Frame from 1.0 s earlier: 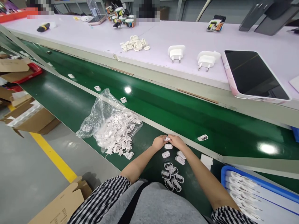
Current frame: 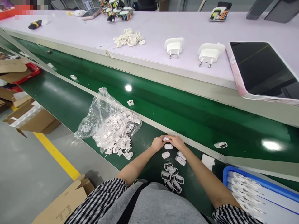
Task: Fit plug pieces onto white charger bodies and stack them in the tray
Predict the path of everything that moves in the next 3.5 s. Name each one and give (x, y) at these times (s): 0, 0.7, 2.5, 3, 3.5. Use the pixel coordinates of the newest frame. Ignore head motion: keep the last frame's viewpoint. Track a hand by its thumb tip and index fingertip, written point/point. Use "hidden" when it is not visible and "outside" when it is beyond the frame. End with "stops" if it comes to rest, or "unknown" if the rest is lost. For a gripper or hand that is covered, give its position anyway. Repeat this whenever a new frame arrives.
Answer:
white charger body with plug fitted: (166, 139) (168, 138) (172, 141) stops
hollow white charger body: (221, 145) (221, 145) hidden (251, 192) (203, 180)
left hand: (166, 141)/(165, 136) (166, 140)/(165, 139) (171, 142)/(171, 139) (169, 143)/(170, 141) (169, 143)/(170, 138)

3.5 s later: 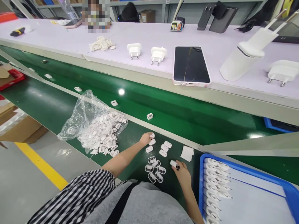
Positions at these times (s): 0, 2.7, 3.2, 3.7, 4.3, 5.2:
hollow white charger body: (175, 164) hidden hidden hidden (173, 157) (173, 157)
hollow white charger body: (149, 116) (149, 116) (149, 116) (149, 116) (195, 130) hidden
hollow white charger body: (114, 103) (114, 103) (114, 103) (114, 103) (114, 103) (155, 122)

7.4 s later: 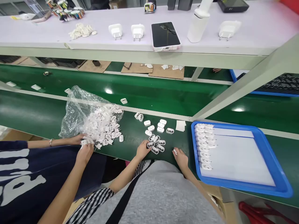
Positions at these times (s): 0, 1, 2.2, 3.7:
white two-pin plug piece: (175, 152) (146, 151) hidden (139, 145)
white charger body: (150, 144) (143, 153) hidden (140, 147)
left hand: (150, 147)/(150, 144) (145, 155)/(145, 148) (145, 157)/(146, 154) unknown
right hand: (174, 152)/(174, 149) (148, 152)/(148, 151) (145, 150)/(146, 152) (143, 134)/(142, 131)

